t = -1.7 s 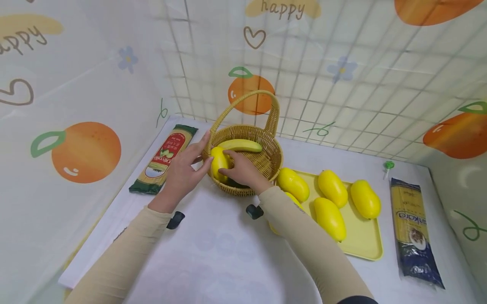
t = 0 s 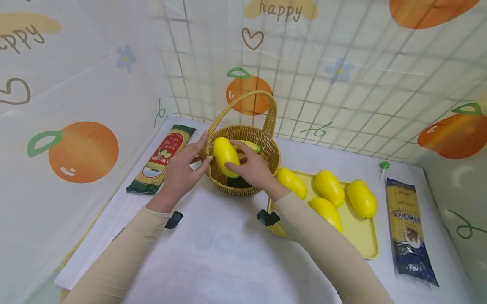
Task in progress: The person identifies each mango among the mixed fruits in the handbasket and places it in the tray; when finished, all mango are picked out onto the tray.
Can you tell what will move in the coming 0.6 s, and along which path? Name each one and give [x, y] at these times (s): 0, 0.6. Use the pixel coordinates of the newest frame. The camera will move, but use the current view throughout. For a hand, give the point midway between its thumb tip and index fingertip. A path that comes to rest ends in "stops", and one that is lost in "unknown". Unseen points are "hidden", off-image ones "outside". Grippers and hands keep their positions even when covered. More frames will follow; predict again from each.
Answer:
yellow mango: [226, 157] [277, 173]
right hand: [226, 152] [277, 170]

